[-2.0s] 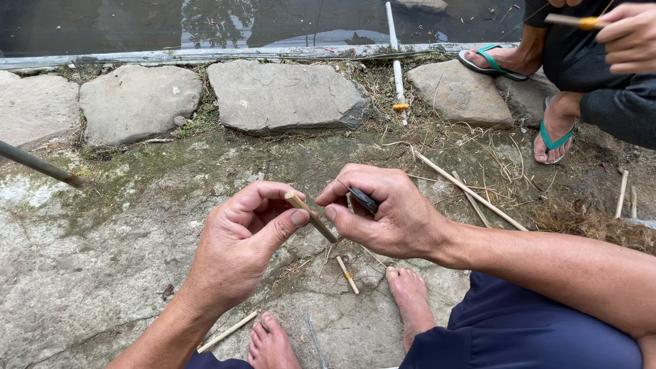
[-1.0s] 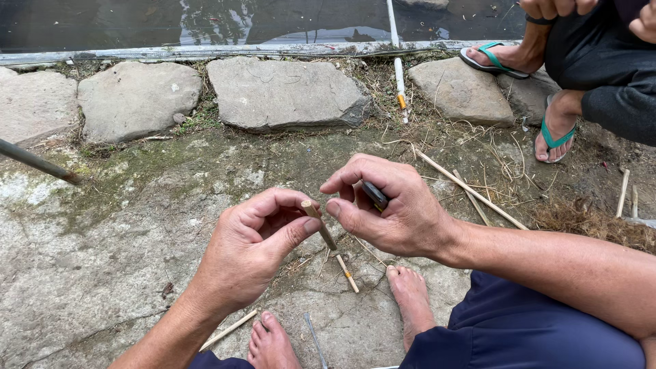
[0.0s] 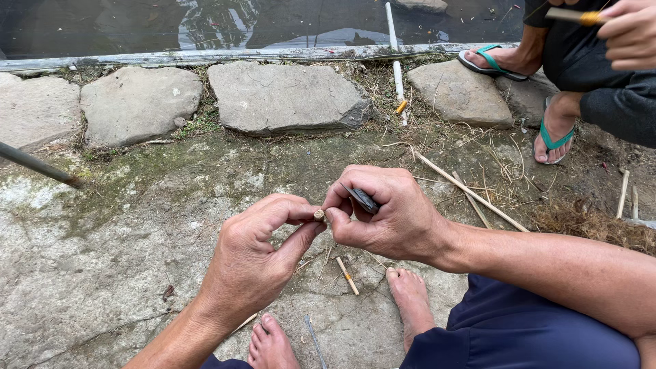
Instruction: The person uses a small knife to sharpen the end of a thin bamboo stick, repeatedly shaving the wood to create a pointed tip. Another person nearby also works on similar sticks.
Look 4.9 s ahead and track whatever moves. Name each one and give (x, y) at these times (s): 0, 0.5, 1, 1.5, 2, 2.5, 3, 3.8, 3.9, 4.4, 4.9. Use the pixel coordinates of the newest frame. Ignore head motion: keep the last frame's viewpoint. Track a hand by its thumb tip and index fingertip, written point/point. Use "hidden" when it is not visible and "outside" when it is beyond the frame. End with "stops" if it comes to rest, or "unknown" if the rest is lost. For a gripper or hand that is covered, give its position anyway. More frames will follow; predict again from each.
short bamboo stick: (319, 215) (321, 216) (315, 216) (295, 198) (298, 192) (320, 199) (305, 173) (316, 180) (314, 180) (320, 184) (319, 188)
small black-handled knife: (363, 200) (358, 198) (361, 192) (374, 176) (365, 192) (379, 177) (323, 209) (328, 206) (325, 207) (340, 174) (331, 202)
left hand: (317, 228)/(320, 214) (318, 231)/(319, 217) (308, 219)/(307, 205) (283, 200)/(282, 188) (283, 202)/(283, 187) (295, 218)/(306, 209) (289, 210)/(303, 191) (296, 218)/(309, 202) (296, 217)/(309, 202) (301, 220)/(315, 205) (304, 221)/(318, 201)
right hand: (331, 217)/(333, 211) (336, 216)/(338, 208) (338, 209)/(342, 202) (350, 185)/(355, 191) (328, 204)/(319, 189) (341, 185)/(332, 163) (331, 227)/(314, 171) (333, 221)/(321, 173) (332, 224)/(321, 178) (343, 192)/(337, 151) (335, 211)/(329, 174)

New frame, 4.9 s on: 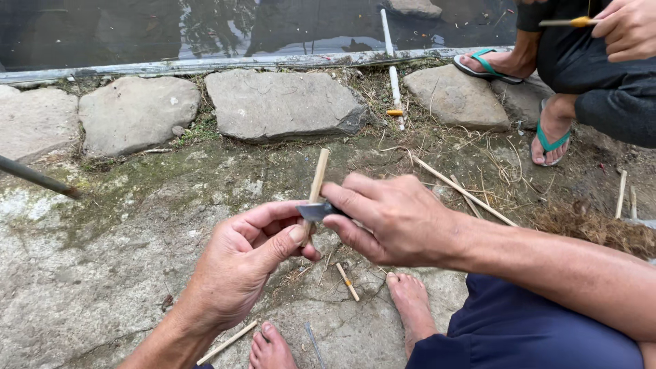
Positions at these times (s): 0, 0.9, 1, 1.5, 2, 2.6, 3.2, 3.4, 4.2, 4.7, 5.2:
short bamboo stick: (315, 196) (309, 192) (318, 197) (311, 184) (302, 171) (314, 187) (313, 186) (318, 189) (280, 185) (297, 185) (302, 187)
small black-handled knife: (326, 210) (367, 150) (362, 176) (339, 164) (315, 199) (327, 184) (359, 127) (373, 160) (354, 197) (321, 212) (320, 202)
left hand: (300, 230)/(314, 208) (294, 225)/(309, 206) (299, 230)/(317, 210) (296, 218)/(312, 197) (293, 210)/(307, 189) (303, 220)/(316, 200) (298, 220)/(312, 200) (301, 223)/(316, 204) (289, 202)/(305, 193) (287, 202)/(306, 182) (286, 205)/(308, 186)
right hand: (331, 219)/(324, 182) (353, 163)/(344, 131) (335, 191)/(327, 152) (339, 178)/(330, 132) (322, 214)/(317, 168) (332, 188)/(331, 151) (364, 130)/(359, 115) (347, 175)/(340, 139) (319, 217)/(316, 212) (326, 229)/(304, 177) (322, 218)/(311, 172)

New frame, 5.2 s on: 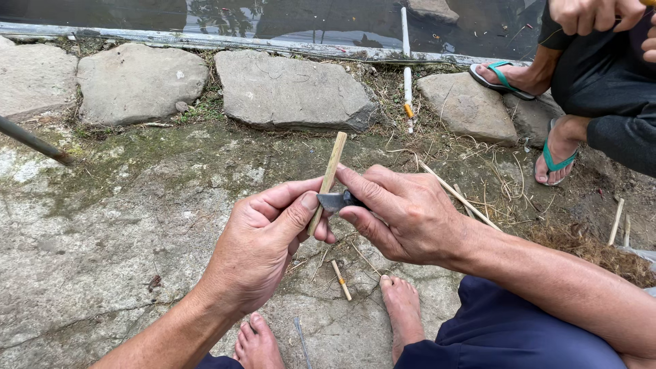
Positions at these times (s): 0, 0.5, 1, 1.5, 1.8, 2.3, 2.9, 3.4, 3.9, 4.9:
short bamboo stick: (327, 183) (331, 192) (326, 194) (327, 196) (324, 191) (348, 194) (332, 179) (340, 179) (338, 181) (335, 182)
small black-handled knife: (345, 200) (366, 158) (344, 200) (354, 183) (388, 133) (416, 160) (420, 161) (420, 159) (411, 168) (367, 166)
left hand: (310, 199)/(332, 183) (315, 205)/(334, 191) (313, 205)/(332, 187) (314, 206)/(333, 191) (311, 203)/(326, 186) (335, 232)/(346, 201) (312, 201)/(322, 184) (303, 193)/(331, 185) (323, 217)/(342, 214) (322, 215)/(339, 210)
right hand: (345, 217)/(339, 168) (363, 175)/(360, 133) (344, 210)/(342, 166) (358, 191)/(350, 158) (392, 148)/(375, 126) (387, 164)/(367, 159) (385, 167)/(367, 162) (390, 161)/(372, 156) (382, 177)/(383, 121) (365, 180)/(364, 138)

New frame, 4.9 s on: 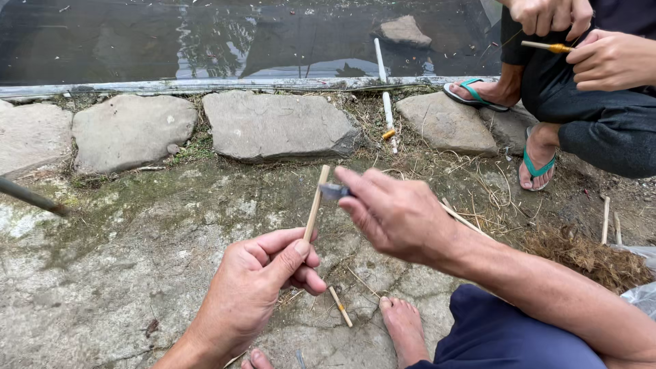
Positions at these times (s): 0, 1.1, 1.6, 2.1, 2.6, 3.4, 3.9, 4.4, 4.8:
short bamboo stick: (315, 209) (311, 211) (314, 203) (312, 190) (307, 190) (316, 210) (287, 210) (291, 207) (310, 215)
small black-handled knife: (342, 192) (335, 181) (326, 224) (328, 199) (333, 174) (375, 186) (362, 214) (336, 217) (325, 224)
left hand: (304, 242)/(321, 235) (301, 241)/(316, 232) (303, 236)/(316, 226) (302, 223)/(315, 212) (299, 218)/(311, 211) (294, 236)/(309, 232) (293, 221)/(304, 204) (290, 222)/(312, 220) (302, 233)/(326, 227)
right hand: (341, 206)/(337, 166) (339, 192)/(336, 168) (330, 240)/(321, 212) (328, 212)/(327, 186) (334, 186)/(331, 164) (342, 201)/(335, 179) (329, 230)/(336, 221) (336, 228)/(316, 181) (328, 239)/(315, 199)

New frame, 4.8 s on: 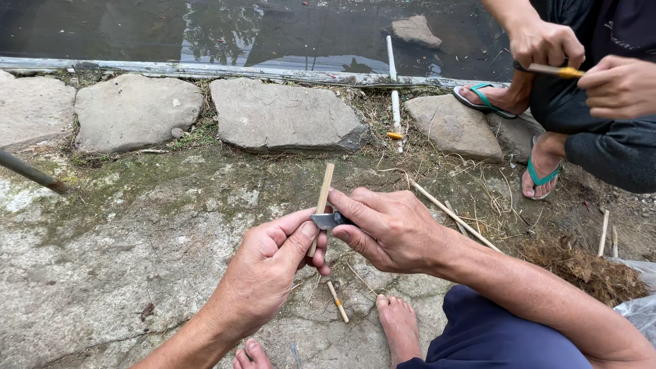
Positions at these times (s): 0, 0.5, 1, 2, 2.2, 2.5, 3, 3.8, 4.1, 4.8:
short bamboo stick: (321, 209) (324, 207) (308, 213) (317, 212) (324, 215) (315, 214) (300, 206) (312, 233) (329, 238) (366, 286)
small black-handled knife: (336, 219) (346, 196) (384, 149) (354, 199) (340, 221) (335, 179) (312, 213) (364, 183) (372, 202) (420, 255)
left hand: (313, 227)/(336, 222) (317, 224)/(342, 218) (302, 228)/(326, 221) (315, 229)/(330, 222) (321, 235)/(336, 240) (314, 232)/(328, 247) (294, 227)/(313, 218) (300, 250)/(312, 238) (320, 267)/(338, 251) (349, 314)/(362, 303)
right hand: (338, 235)/(328, 193) (346, 209)/(341, 171) (386, 156)/(380, 129) (361, 209)/(350, 183) (340, 235)/(336, 203) (341, 185)/(334, 162) (316, 223)/(313, 197) (339, 200)/(328, 172) (345, 211)/(332, 211) (397, 255)/(375, 247)

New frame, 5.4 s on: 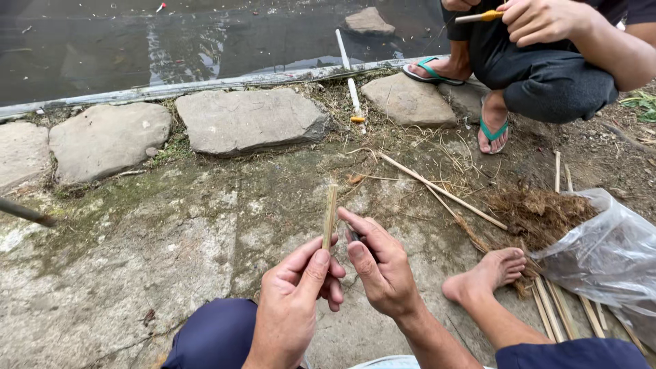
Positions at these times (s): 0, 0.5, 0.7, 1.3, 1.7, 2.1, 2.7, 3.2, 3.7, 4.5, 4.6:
short bamboo stick: (328, 223) (334, 236) (327, 247) (335, 251) (327, 241) (327, 238) (327, 237) (327, 237) (329, 247) (326, 249) (322, 247)
small black-handled knife: (353, 236) (370, 247) (356, 250) (360, 269) (356, 258) (339, 265) (336, 263) (338, 256) (352, 237) hidden hidden
left hand: (323, 256)/(336, 240) (336, 257)/(338, 239) (303, 246)/(321, 240) (322, 267)/(329, 261) (316, 267)/(324, 253) (313, 270)/(322, 252) (312, 268)/(321, 251) (312, 267)/(320, 251) (317, 275)/(324, 261) (312, 276)/(319, 264) (309, 271)/(317, 260)
right hand: (351, 245)/(344, 214) (336, 248)/(336, 235) (342, 246)/(337, 231) (345, 260)/(338, 243) (353, 267)/(343, 222) (336, 276)/(328, 233) (332, 274)/(327, 231) (332, 265)/(334, 230) (346, 243)/(345, 209) (387, 212)/(376, 191) (366, 230)/(354, 205)

